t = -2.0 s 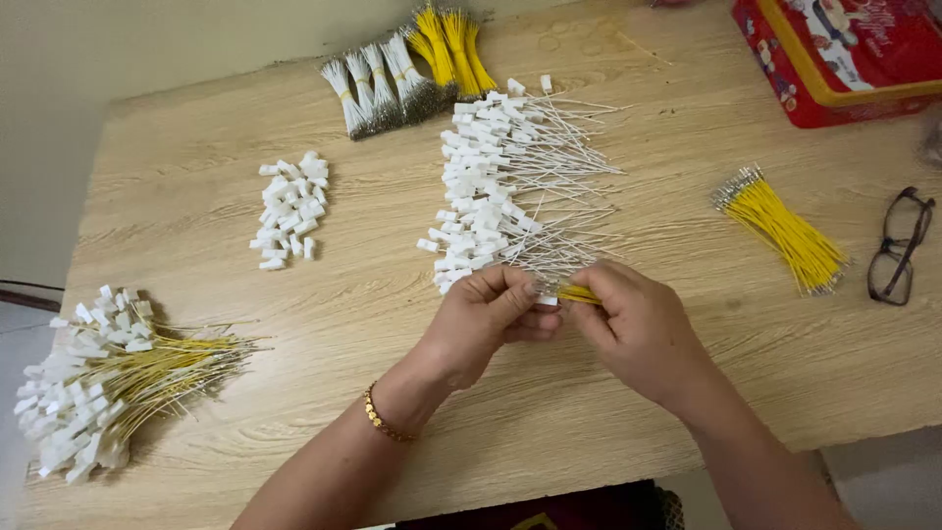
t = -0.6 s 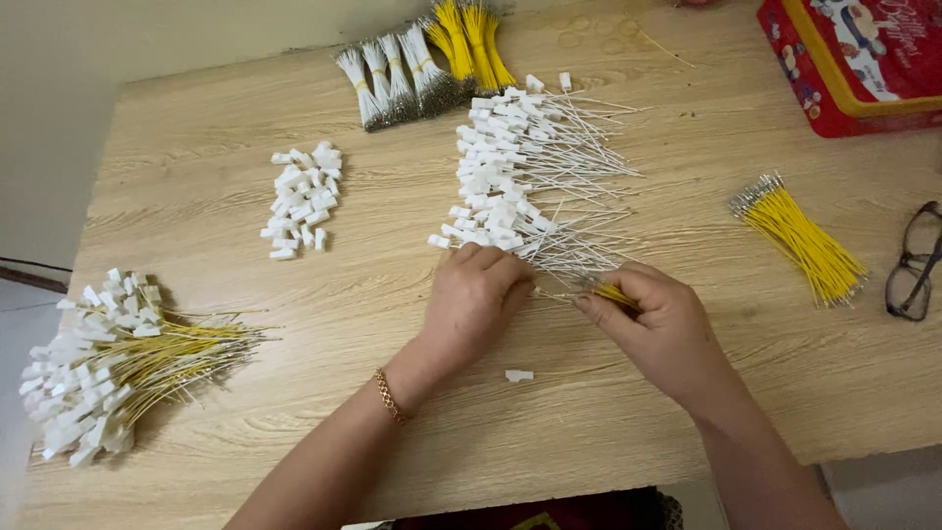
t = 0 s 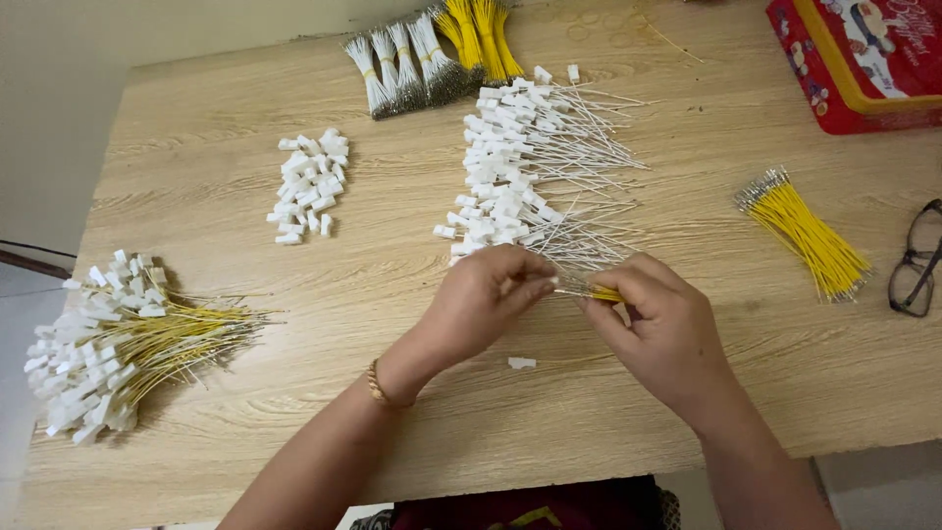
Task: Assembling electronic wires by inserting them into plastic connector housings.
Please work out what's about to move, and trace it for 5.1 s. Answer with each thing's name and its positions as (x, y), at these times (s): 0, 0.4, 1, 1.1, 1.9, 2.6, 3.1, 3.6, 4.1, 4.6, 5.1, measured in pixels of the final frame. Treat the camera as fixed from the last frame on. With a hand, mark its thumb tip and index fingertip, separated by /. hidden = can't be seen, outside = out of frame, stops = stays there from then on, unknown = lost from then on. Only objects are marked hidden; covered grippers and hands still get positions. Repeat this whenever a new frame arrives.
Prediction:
small bunch of yellow wires: (608, 294) (609, 294) (593, 304) (589, 310) (630, 264) (583, 274) (594, 275) (589, 275) (571, 285) (560, 293) (663, 240)
white connector with wire: (551, 283) (549, 297) (551, 304) (553, 311) (518, 372) stops
white connector with wire: hidden hidden hidden hidden (512, 280) (524, 279) (529, 272) (533, 279) (540, 293) (524, 301) (491, 347)
left hand: (548, 289)/(550, 278) (538, 292)/(548, 282) (540, 296)/(548, 293) (545, 302)/(550, 300) (517, 294)/(504, 276) (534, 286)/(539, 274) (521, 267)/(531, 254) (525, 274)/(536, 264) (533, 281)/(537, 275) (520, 298)/(523, 291) (485, 317)/(487, 312)
right hand: (584, 303)/(586, 293) (585, 302)/(585, 295) (579, 318)/(578, 300) (570, 321)/(572, 307) (606, 281)/(615, 281) (556, 290)/(558, 295) (561, 289)/(571, 286) (568, 289)/(577, 296) (553, 298)/(560, 286) (555, 308)/(555, 300) (644, 244)/(638, 245)

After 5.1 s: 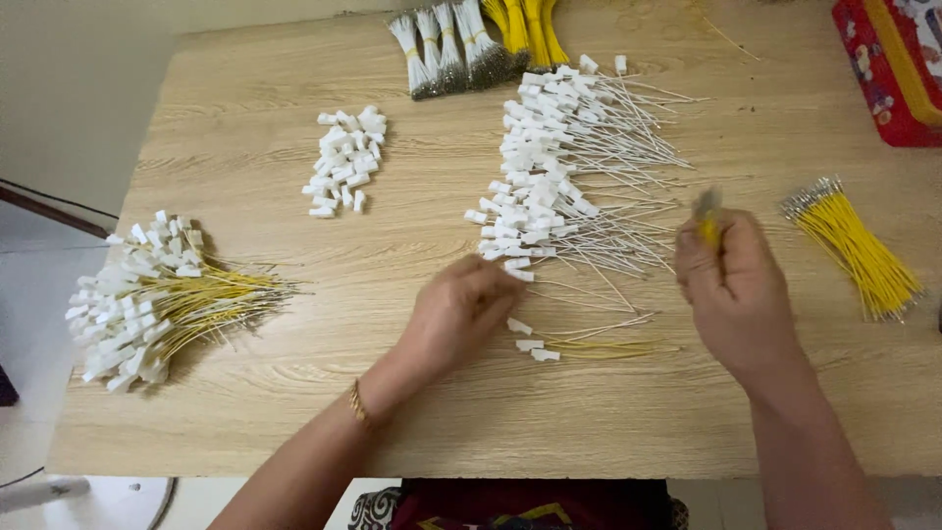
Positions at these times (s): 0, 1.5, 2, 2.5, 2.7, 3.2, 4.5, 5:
small bunch of yellow wires: (709, 233) (619, 280) (607, 283) (615, 278) (690, 245) (624, 272) (637, 278) (614, 286)
white connector with wire: (518, 272) (568, 282) (566, 289) (548, 308) (528, 338) (528, 338) hidden hidden
white connector with wire: hidden hidden hidden (525, 275) (525, 275) (529, 280) (571, 279) (568, 283)
left hand: (516, 299)/(518, 294) (551, 276)/(568, 265) (552, 280)/(566, 270) (542, 321)/(552, 305) (526, 320)/(535, 302) (527, 288)/(533, 271) (554, 265)/(562, 257) (552, 264)/(562, 264)
right hand: (689, 235)/(681, 236) (600, 296)/(602, 288) (595, 300)/(597, 297) (605, 294)/(597, 307) (669, 247)/(643, 250) (598, 294)/(603, 292) (603, 293)/(614, 296) (593, 299)/(596, 297)

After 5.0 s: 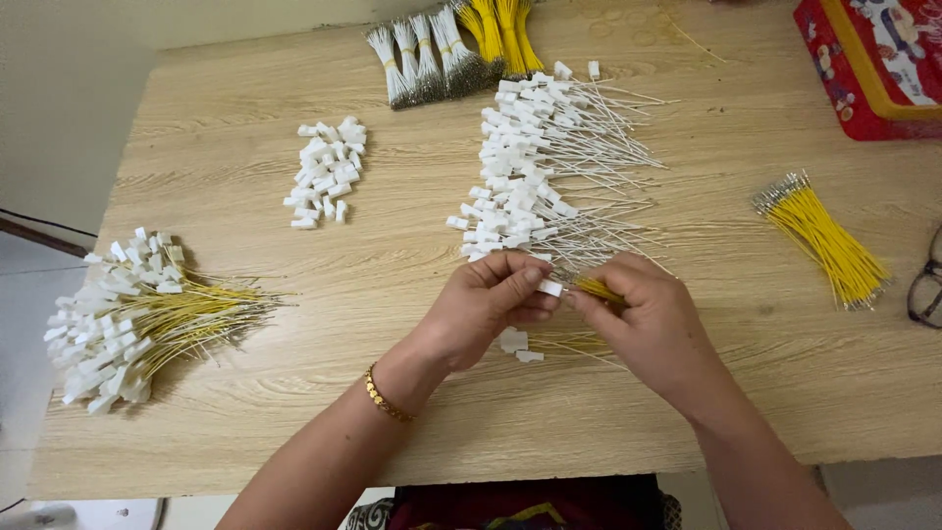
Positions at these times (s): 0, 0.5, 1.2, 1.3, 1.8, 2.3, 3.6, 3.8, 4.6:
small bunch of yellow wires: (595, 289) (584, 289) (656, 225) (630, 245) (606, 269) (597, 269) (596, 268) (597, 268) (600, 282)
white connector with wire: (549, 287) (548, 292) (512, 317) (512, 317) (512, 317) (512, 317) hidden hidden hidden
left hand: (533, 269)/(543, 268) (533, 273)/(541, 277) (519, 269)/(514, 249) (517, 260)/(509, 238) (546, 275)/(556, 261) (546, 275)/(554, 274) (542, 270)/(548, 260) (545, 276)/(549, 266) (537, 263)/(546, 261)
right hand: (574, 302)/(577, 299) (571, 302)/(573, 301) (649, 230)/(634, 240) (619, 255)/(620, 269) (582, 283)/(589, 291) (581, 281)/(582, 297) (583, 287)/(592, 305) (579, 283)/(589, 299) (583, 300)/(580, 294)

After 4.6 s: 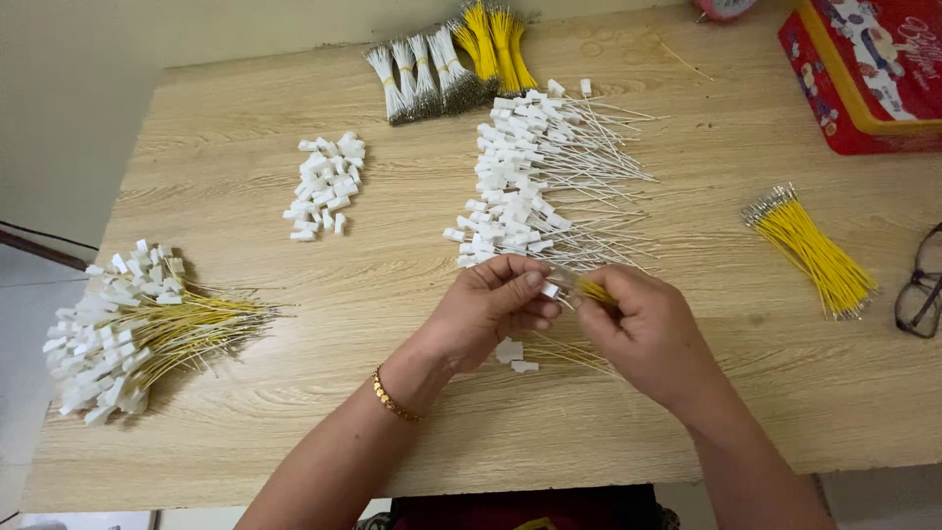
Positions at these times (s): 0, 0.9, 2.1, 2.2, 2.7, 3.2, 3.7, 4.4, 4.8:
small bunch of yellow wires: (596, 291) (582, 283) (612, 204) (612, 203) (627, 204) (601, 212) (602, 220) (596, 227) (612, 227)
white connector with wire: (549, 290) (552, 290) (509, 327) stops
white connector with wire: hidden hidden hidden hidden (536, 210) (555, 225) (557, 232) (549, 228) (554, 222)
left hand: (535, 273)/(544, 271) (540, 281)/(541, 276) (535, 250)/(537, 236) (534, 246)/(536, 233) (539, 219)/(542, 208) (551, 233)/(560, 229) (549, 229)/(559, 229) (548, 237)/(555, 237) (538, 219)/(547, 207)
right hand: (580, 309)/(577, 303) (569, 297)/(569, 292) (593, 220)/(592, 220) (594, 222)/(593, 218) (600, 226)/(602, 214) (580, 237)/(577, 227) (572, 246)/(577, 238) (579, 240)/(576, 241) (583, 243)/(589, 240)

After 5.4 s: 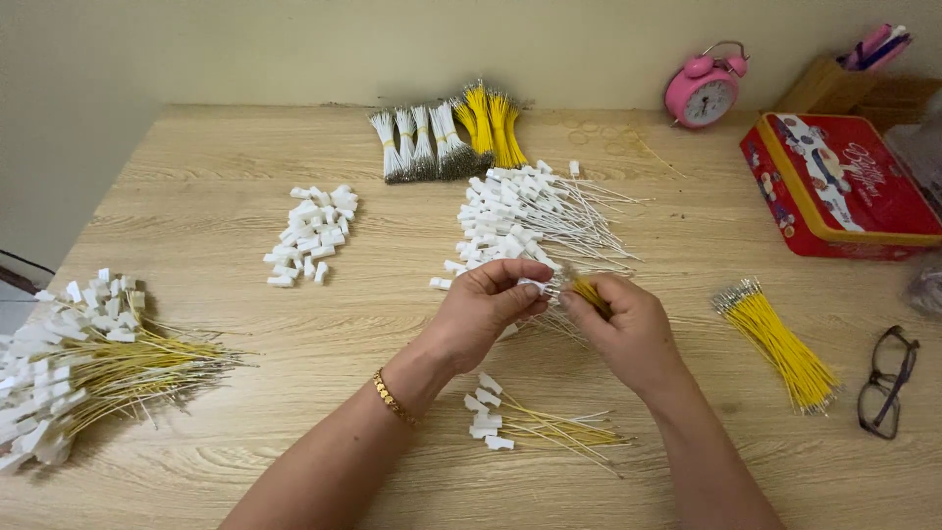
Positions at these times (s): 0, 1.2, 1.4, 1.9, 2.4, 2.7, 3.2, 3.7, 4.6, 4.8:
small bunch of yellow wires: (586, 291) (584, 287) (649, 254) (622, 267) (611, 275) (599, 288) (587, 290) (582, 298) (573, 301) (568, 295)
white connector with wire: (536, 289) (546, 292) (533, 322) (519, 375) stops
white connector with wire: hidden hidden hidden hidden (537, 270) (540, 286) (549, 296) (551, 300) stops
left hand: (533, 291)/(541, 268) (545, 294)/(548, 278) (536, 343)/(540, 330) (531, 285)/(531, 270) (535, 273)/(539, 265) (536, 291)/(543, 277) (532, 291)/(545, 285) (533, 291)/(547, 288) (540, 300)/(544, 299) (534, 299)/(542, 294)
right hand: (566, 302)/(567, 306) (574, 296)/(567, 299) (625, 253)/(617, 262) (600, 271)/(598, 272) (587, 282)/(585, 280) (573, 302)/(575, 297) (571, 301)/(575, 298) (567, 308)/(571, 300) (567, 316)/(564, 310) (564, 315)/(559, 314)

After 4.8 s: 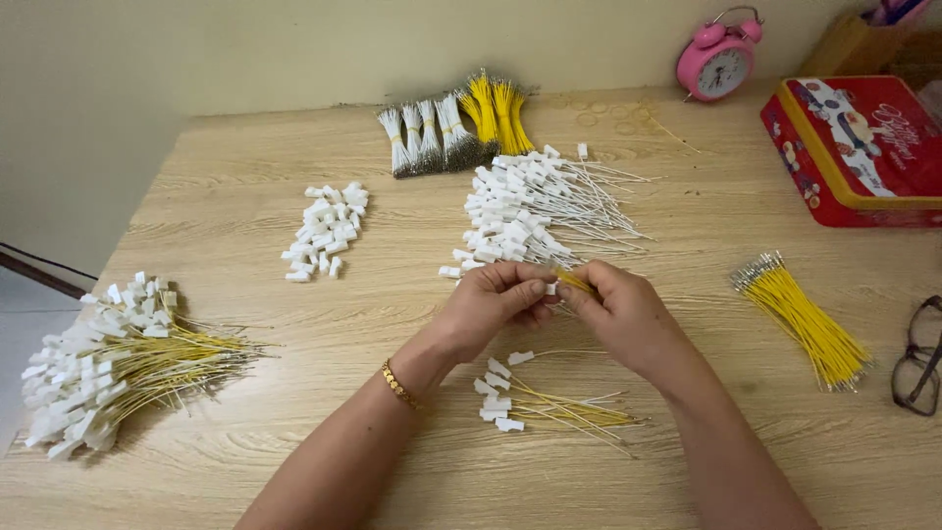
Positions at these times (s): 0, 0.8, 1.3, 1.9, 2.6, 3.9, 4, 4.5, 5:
small bunch of yellow wires: (573, 278) (646, 228) (621, 245) (615, 263) (591, 286) (566, 287) (573, 285) (573, 284) (614, 254)
white connector with wire: (551, 289) (537, 307) (521, 350) stops
white connector with wire: hidden hidden hidden hidden (535, 283) (534, 288) (536, 287) (537, 291) (531, 322)
left hand: (539, 284)/(548, 279) (531, 311)/(537, 304) (510, 324)/(503, 306) (508, 310)/(505, 293) (523, 285)/(518, 273) (525, 289)/(527, 276) (527, 289)/(530, 276) (529, 296)/(530, 282) (528, 334)/(532, 320)
right hand: (569, 299)/(564, 298) (634, 238)/(623, 237) (605, 258)/(605, 245) (588, 270)/(589, 263) (566, 297)/(569, 290) (555, 299)/(557, 300) (561, 296)/(560, 299) (561, 293)/(563, 298) (601, 258)/(590, 273)

